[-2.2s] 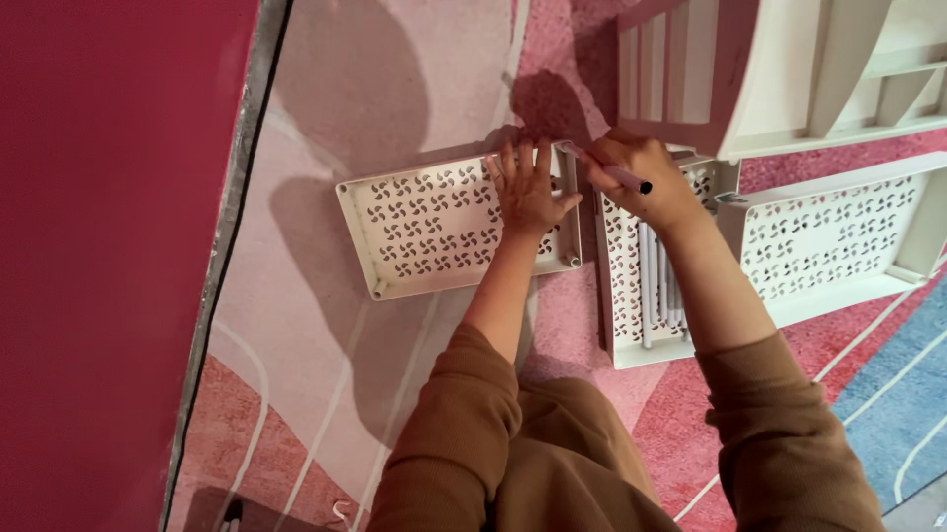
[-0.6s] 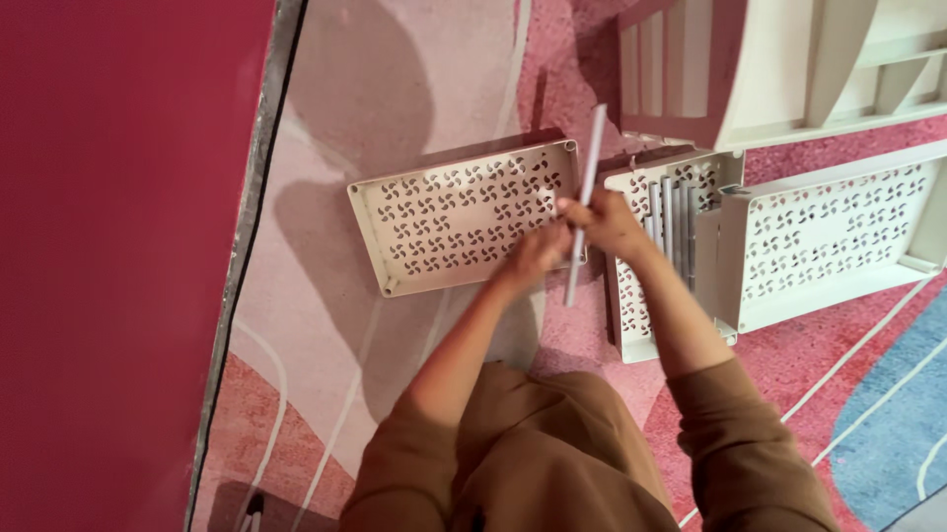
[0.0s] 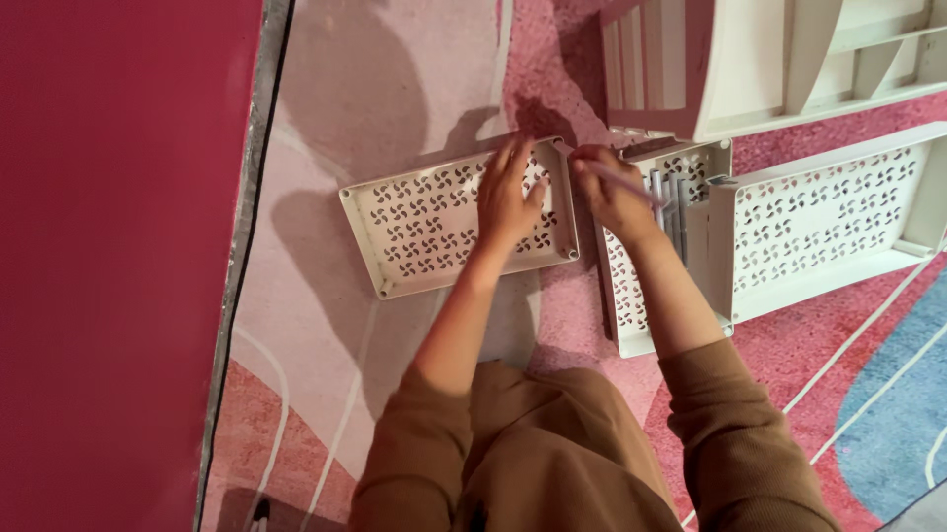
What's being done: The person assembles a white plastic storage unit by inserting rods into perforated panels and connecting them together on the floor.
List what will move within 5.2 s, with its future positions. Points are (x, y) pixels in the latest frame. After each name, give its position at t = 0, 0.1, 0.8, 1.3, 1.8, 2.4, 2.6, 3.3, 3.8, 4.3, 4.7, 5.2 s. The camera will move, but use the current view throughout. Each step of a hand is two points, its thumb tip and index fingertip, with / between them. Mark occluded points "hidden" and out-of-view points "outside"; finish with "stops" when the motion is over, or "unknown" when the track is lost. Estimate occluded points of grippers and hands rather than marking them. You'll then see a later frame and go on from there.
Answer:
white perforated plastic tray: (459, 219) (459, 219) (454, 209) (454, 217) (456, 206) (459, 211) (456, 209) (512, 217) stops
white perforated plastic tray: (826, 225) (826, 225) (826, 225) (826, 225) (826, 225) (826, 225) (826, 225) (824, 263) (742, 266) (564, 331) (440, 289) (426, 161)
white hollow rod: (610, 176) (619, 164) (613, 147) (583, 160) (591, 146) (579, 150) (569, 146) (579, 161) stops
white hollow rod: hidden hidden hidden hidden hidden hidden hidden hidden outside outside (832, 307) (722, 487)
left hand: (544, 181)/(527, 139) (540, 169)/(529, 118) (528, 167)/(534, 121) (525, 176)/(532, 132) (533, 179)/(534, 128) (529, 179)/(534, 127) (535, 172)/(534, 122) (590, 291)/(589, 273) (548, 282)/(540, 249) (428, 344)/(423, 313) (367, 376)/(355, 355) (355, 217)/(357, 211)
right hand: (577, 169)/(574, 163) (589, 152)/(587, 145) (579, 139)/(579, 130) (559, 144)/(564, 144) (560, 143)/(582, 161) (575, 123)/(576, 145) (582, 104)/(575, 136) (677, 296)/(681, 290) (674, 315)/(688, 300) (735, 263)/(747, 250) (741, 251)/(748, 244) (724, 327)/(719, 310)

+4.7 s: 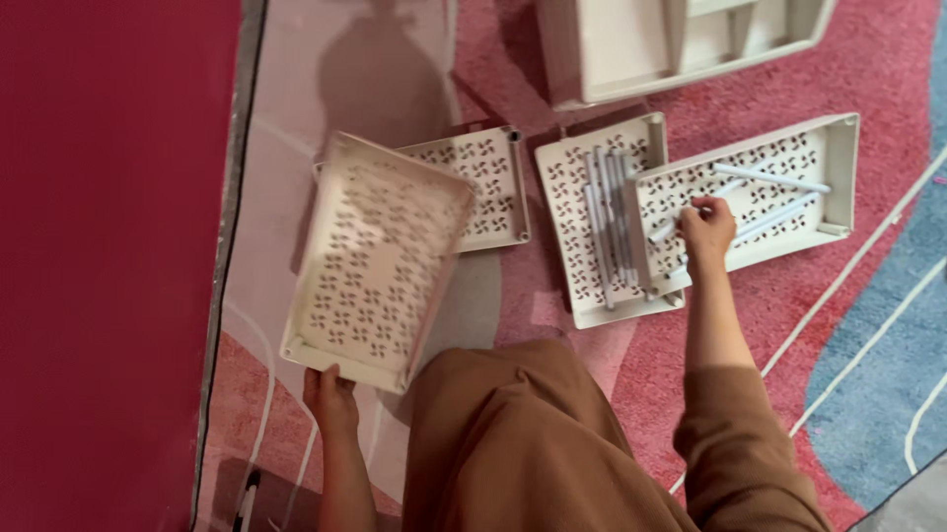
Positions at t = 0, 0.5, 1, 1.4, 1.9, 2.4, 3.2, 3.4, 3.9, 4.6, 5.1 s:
white perforated plastic tray: (473, 185) (473, 185) (473, 185) (473, 185) (366, 226) stops
white perforated plastic tray: (379, 266) (335, 129) (310, 99) (261, 130) stops
white hollow rod: (695, 211) (516, 300) (252, 307) (393, 277) (385, 306) (419, 328) (466, 291) (456, 275) (482, 303) (472, 275) (436, 279)
left hand: (333, 365)/(323, 347) (305, 213)/(308, 209) (310, 141)/(280, 123) (446, 251)/(442, 229) (477, 254)/(484, 246) (477, 257)/(485, 253) (484, 246)/(483, 242) (479, 245)/(479, 228) stops
right hand: (687, 210)/(693, 202) (644, 268)/(635, 251) (478, 274)/(479, 250) (506, 241)/(512, 233) (493, 268)/(491, 259) (480, 290)/(484, 287) (516, 267)/(523, 261) (530, 292)/(525, 269) (518, 303)/(510, 281) (485, 252)/(490, 255) (452, 275)/(459, 256)

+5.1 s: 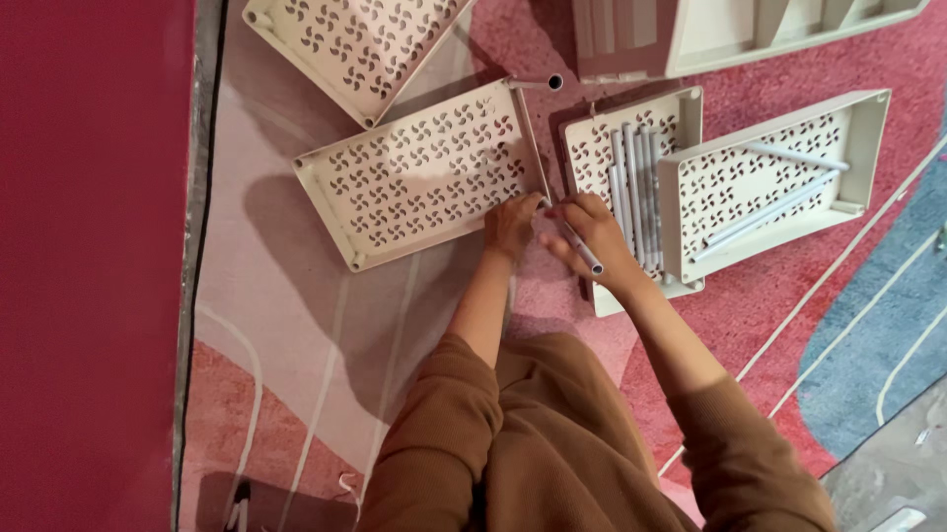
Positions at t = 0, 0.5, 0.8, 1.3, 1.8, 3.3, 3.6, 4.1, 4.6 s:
white perforated plastic tray: (420, 174) (417, 174) (422, 161) (441, 141) (441, 141) (458, 145) (470, 146) (473, 155) (478, 159)
white perforated plastic tray: (769, 183) (769, 183) (769, 183) (748, 200) (681, 197) (700, 181) stops
white hollow rod: (573, 239) (570, 237) (574, 248) (590, 214) stops
white hollow rod: (795, 155) (795, 155) (795, 155) (795, 155) (727, 180) (360, 163) (314, 147) (282, 161) (241, 172)
left hand: (527, 213)/(540, 198) (527, 208)/(539, 199) (533, 216)/(536, 200) (562, 244)/(557, 222) (546, 223)/(546, 221) (365, 172)/(328, 148) (365, 186)/(351, 158) (372, 196)/(352, 162) (374, 185)/(367, 158)
right hand: (547, 239)/(554, 218) (568, 219)/(559, 243) (551, 270)/(565, 248) (629, 249)/(630, 237) (661, 207)/(669, 181) (354, 155)/(353, 144) (319, 149)/(318, 141) (299, 152)/(304, 148) (244, 178)/(288, 170)

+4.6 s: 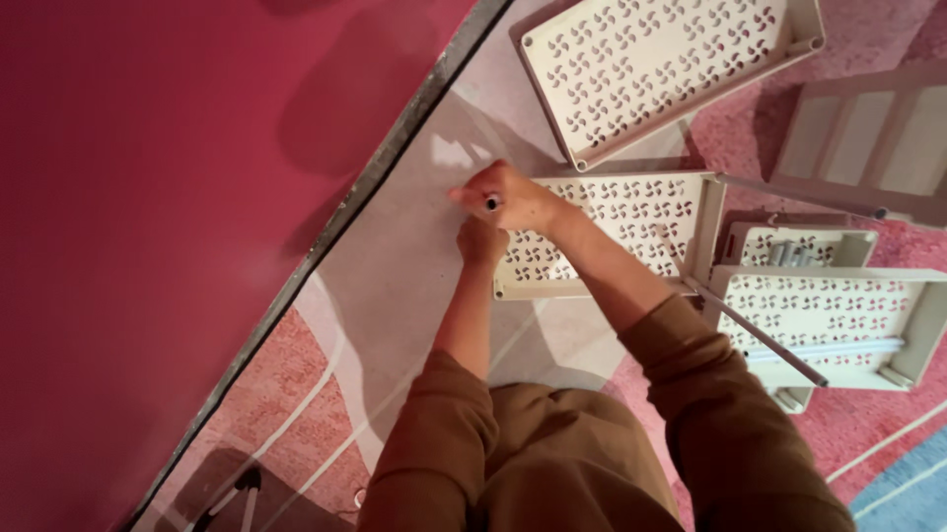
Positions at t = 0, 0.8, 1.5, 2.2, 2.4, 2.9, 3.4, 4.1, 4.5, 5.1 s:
white perforated plastic tray: (604, 235) (606, 231) (599, 240) (622, 231) (622, 231) (622, 231) (622, 231) (642, 210) (646, 215) (647, 216)
white hollow rod: (491, 199) (504, 206) (499, 205) (587, 165) stops
white hollow rod: (823, 347) (823, 347) (823, 347) (823, 347) (821, 372) (810, 410) (611, 328) (590, 263) (577, 270) (571, 282)
left hand: (497, 225)/(500, 199) (503, 214)/(494, 196) (508, 212)/(498, 203) (641, 351)/(646, 341) (690, 392)/(705, 376) (694, 388)/(706, 366) (588, 302)/(586, 302) (524, 253)/(530, 239) (538, 262)/(534, 243) (535, 257)/(534, 249)
right hand: (453, 196)/(490, 201) (479, 161)/(485, 185) (473, 170)/(483, 196) (706, 382)/(705, 373) (754, 367)/(747, 361) (757, 413)/(747, 381) (602, 338)/(609, 319) (571, 265)/(575, 257) (560, 274)/(566, 266) (548, 280)/(555, 276)

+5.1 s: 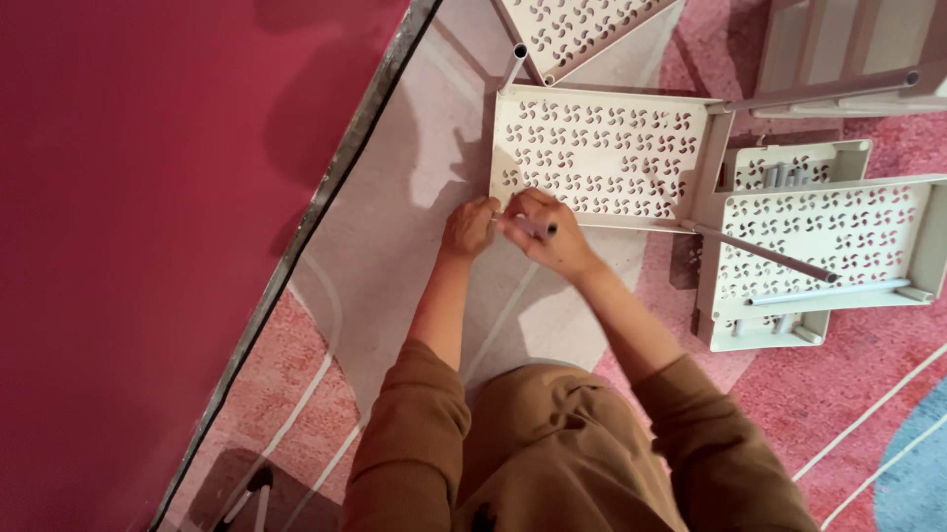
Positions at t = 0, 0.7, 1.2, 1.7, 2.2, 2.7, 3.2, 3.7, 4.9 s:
white perforated plastic tray: (604, 157) (609, 150) (603, 156) (603, 156) (599, 163) (587, 162) (587, 164) (602, 155) (584, 165)
white hollow rod: (525, 225) (483, 248) (538, 209) (469, 216) (479, 227) (492, 227) (489, 256) (494, 246) (492, 255)
left hand: (498, 216)/(496, 208) (504, 220)/(498, 210) (503, 244)/(497, 203) (490, 197)/(484, 211) (505, 211)/(491, 222) (517, 225)/(503, 219) (472, 229)/(485, 202) (490, 214)/(491, 206) (483, 236)/(485, 229)
right hand: (500, 223)/(507, 219) (463, 231)/(472, 248) (619, 175)/(587, 194) (530, 219)/(525, 201) (507, 226)/(495, 204) (488, 236)/(487, 228) (487, 237)/(480, 227) (470, 258)/(473, 247) (515, 292)/(521, 248)

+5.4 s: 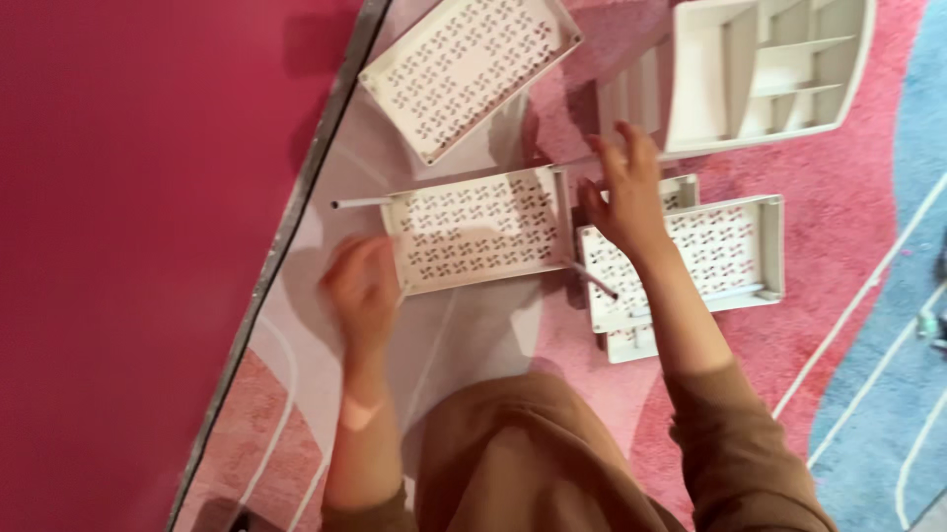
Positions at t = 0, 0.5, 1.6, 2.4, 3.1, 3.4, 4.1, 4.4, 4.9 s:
white perforated plastic tray: (468, 65) (476, 52) (516, 161) (506, 225) (500, 248) (504, 241) (513, 245) (520, 247) (536, 226)
white hollow rod: (580, 161) (623, 142) hidden hidden hidden hidden hidden hidden hidden
left hand: (387, 255)/(386, 247) (456, 149)/(454, 136) (390, 240)/(373, 250) (392, 232)/(378, 209) (387, 255)/(353, 223) (379, 196)/(380, 186) (234, 214)/(234, 224) (369, 212)/(361, 185) (364, 199)/(382, 179)
right hand: (590, 185)/(599, 145) (608, 151)/(606, 136) (751, 129)/(702, 113) (630, 279)/(633, 228) (634, 287)/(639, 240) (628, 290)/(631, 242) (632, 291)/(639, 249) (637, 291)/(646, 252) (652, 281)/(662, 240)

